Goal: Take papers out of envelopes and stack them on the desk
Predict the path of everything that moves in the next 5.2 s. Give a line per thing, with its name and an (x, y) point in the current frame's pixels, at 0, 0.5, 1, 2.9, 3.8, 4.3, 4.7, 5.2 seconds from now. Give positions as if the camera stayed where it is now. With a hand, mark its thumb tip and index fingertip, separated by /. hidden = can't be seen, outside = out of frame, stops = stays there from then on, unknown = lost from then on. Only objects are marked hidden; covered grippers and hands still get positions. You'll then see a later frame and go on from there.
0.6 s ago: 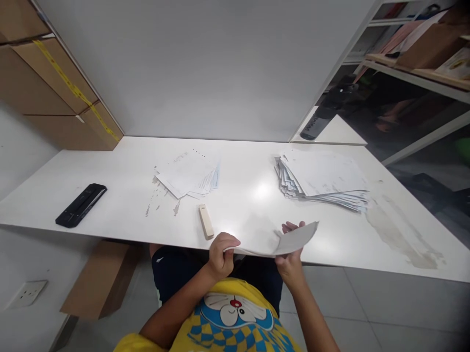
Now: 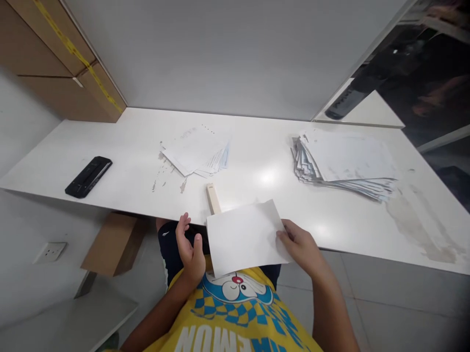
set of blank white sheets: (247, 237) (253, 234) (258, 226) (353, 157) (347, 153) stops
small pile of loose white papers: (195, 153) (195, 153) (195, 153) (195, 153) (195, 153) (192, 149) (195, 153) (206, 173)
left hand: (195, 232)/(183, 216) (207, 227)/(213, 224) (216, 228)/(218, 212) (209, 171)/(204, 160) (207, 170)/(202, 161) (204, 165)/(203, 166) (200, 166)/(200, 173) (212, 196)/(211, 198)
right hand: (278, 231)/(271, 227) (284, 232)/(277, 226) (286, 227)/(279, 220) (301, 186)/(317, 177) (304, 185)/(317, 177) (301, 184)/(314, 175) (301, 187)/(319, 175) (244, 168)/(237, 172)

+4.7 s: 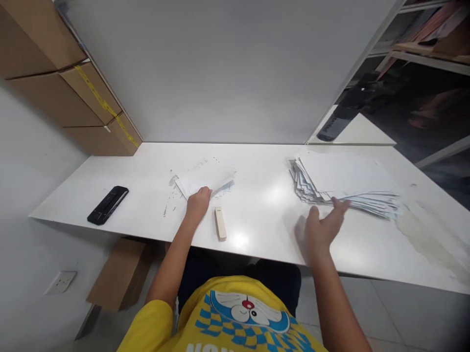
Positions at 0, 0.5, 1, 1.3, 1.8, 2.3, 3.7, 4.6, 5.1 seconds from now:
set of sheets with a printed border: hidden hidden (214, 236) (216, 236) (215, 229) (210, 231) (305, 229) (307, 240) (287, 245)
small pile of loose white papers: (204, 179) (215, 196) (214, 199) (212, 181) stops
left hand: (209, 189)/(210, 195) (221, 218)/(220, 219) (201, 264)/(200, 264) (188, 259)/(190, 258) (186, 236)/(177, 224) (188, 237)/(184, 226) (238, 241)/(228, 229) (259, 241)/(265, 234) (242, 254)/(239, 235)
right hand: (306, 206)/(324, 194) (249, 190)/(244, 194) (247, 193)/(246, 188) (255, 195)/(257, 184) (256, 222)/(241, 212) (241, 254)/(221, 250) (316, 268)/(320, 250) (328, 249)/(336, 243) (310, 242)/(314, 243)

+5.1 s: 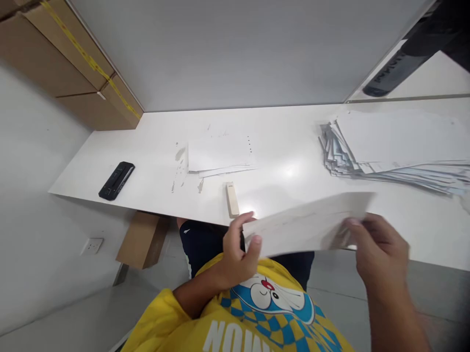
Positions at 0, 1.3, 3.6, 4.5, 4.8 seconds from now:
set of sheets with a printed border: (308, 225) (274, 242) (399, 140) (394, 142) (394, 142)
set of white forms with a curled edge: hidden hidden (186, 134) (170, 138) (172, 136)
left hand: (256, 235)/(252, 214) (227, 224)/(222, 240) (174, 153)/(178, 151) stops
right hand: (336, 222)/(339, 223) (308, 229)/(307, 225) (369, 152)/(440, 135) (244, 168)/(244, 154) (244, 167)/(243, 157)

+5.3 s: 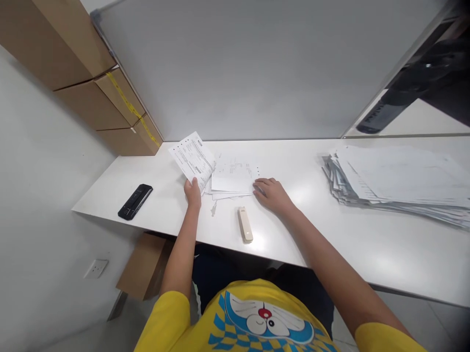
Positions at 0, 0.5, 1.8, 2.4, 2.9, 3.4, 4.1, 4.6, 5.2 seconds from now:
set of white forms with a curled edge: (193, 160) (196, 159) (207, 168) (176, 219) (187, 233) (193, 242) (209, 255) (208, 261) (228, 271)
left hand: (195, 177)/(196, 177) (196, 177)/(197, 176) (228, 199)/(215, 180) (199, 228)/(199, 227) unknown
right hand: (256, 191)/(252, 186) (255, 192)/(254, 188) (220, 176)/(206, 169) (223, 205)/(222, 185) (227, 214)/(217, 208) (227, 246)/(218, 241) (239, 265)/(248, 272) (235, 269)/(237, 270) (260, 266)/(263, 272)

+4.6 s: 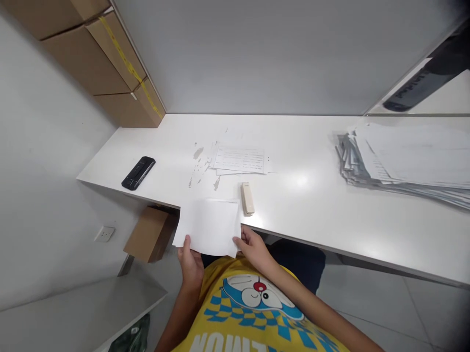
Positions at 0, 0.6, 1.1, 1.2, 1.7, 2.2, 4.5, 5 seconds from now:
set of white forms with a curled edge: (209, 227) (226, 236) (245, 247) (254, 245) (279, 239) (297, 218) (429, 148) (429, 148)
left hand: (187, 233)/(186, 226) (202, 234)/(200, 220) (213, 229)/(215, 237) (219, 229)/(218, 245) (242, 223)/(250, 235) (278, 216)/(275, 202) (238, 164)/(241, 165) (223, 163)/(213, 153)
right hand: (233, 236)/(234, 238) (256, 235)/(259, 241) (283, 252)/(283, 254) (292, 247)/(291, 245) (310, 227)/(307, 219) (321, 201)/(312, 191) (335, 170)/(324, 160) (256, 173)/(260, 154)

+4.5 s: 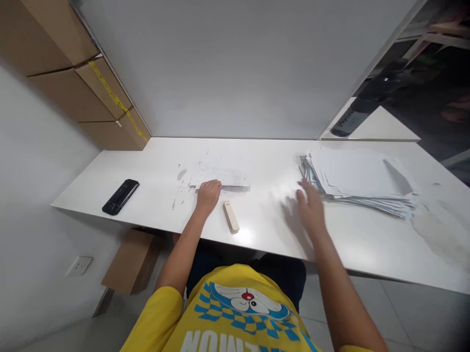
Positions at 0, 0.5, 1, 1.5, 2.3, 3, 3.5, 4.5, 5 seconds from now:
set of sheets printed with lines of text: (222, 175) (222, 180) (223, 181) (246, 154) (226, 175) (226, 180) (234, 198) (247, 241) (279, 251)
left hand: (219, 186)/(222, 187) (206, 185)/(197, 176) (196, 179)/(194, 173) (225, 192)/(220, 180) (219, 187)/(223, 190) (225, 190)/(225, 193) (230, 224)/(238, 226) (210, 246)/(209, 235) (237, 244)/(241, 226)
right hand: (298, 192)/(291, 182) (237, 194)/(239, 176) (246, 183)/(242, 184) (272, 169)/(266, 171) (246, 183)/(243, 184) (248, 180)/(248, 176) (255, 198)/(249, 196) (271, 242)/(267, 237) (296, 241)/(295, 243)

